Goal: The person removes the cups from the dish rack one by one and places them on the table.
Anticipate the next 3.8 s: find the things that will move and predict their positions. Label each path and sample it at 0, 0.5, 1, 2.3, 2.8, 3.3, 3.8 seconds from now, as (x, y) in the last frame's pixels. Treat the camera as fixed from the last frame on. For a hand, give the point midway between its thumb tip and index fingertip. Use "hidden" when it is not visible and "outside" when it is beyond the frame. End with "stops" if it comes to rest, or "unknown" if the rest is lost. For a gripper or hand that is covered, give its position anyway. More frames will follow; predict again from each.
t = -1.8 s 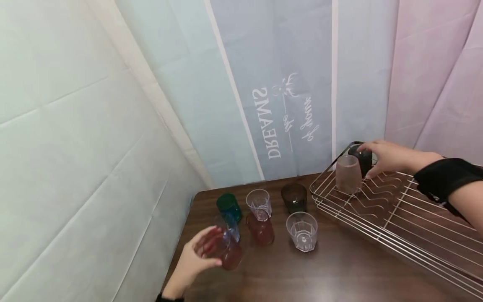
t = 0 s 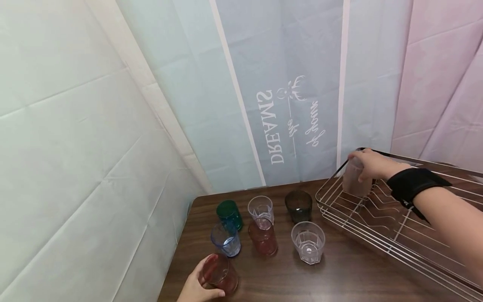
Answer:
frosted pale pink cup: (357, 177) (369, 168) (407, 185) (322, 248) (272, 273) (266, 272) hidden
left hand: (222, 274) (199, 260) (226, 229) (311, 242) (274, 270) (266, 272) unknown
right hand: (363, 170) (376, 160) (417, 176) (357, 247) (388, 171) (371, 164) (368, 164)

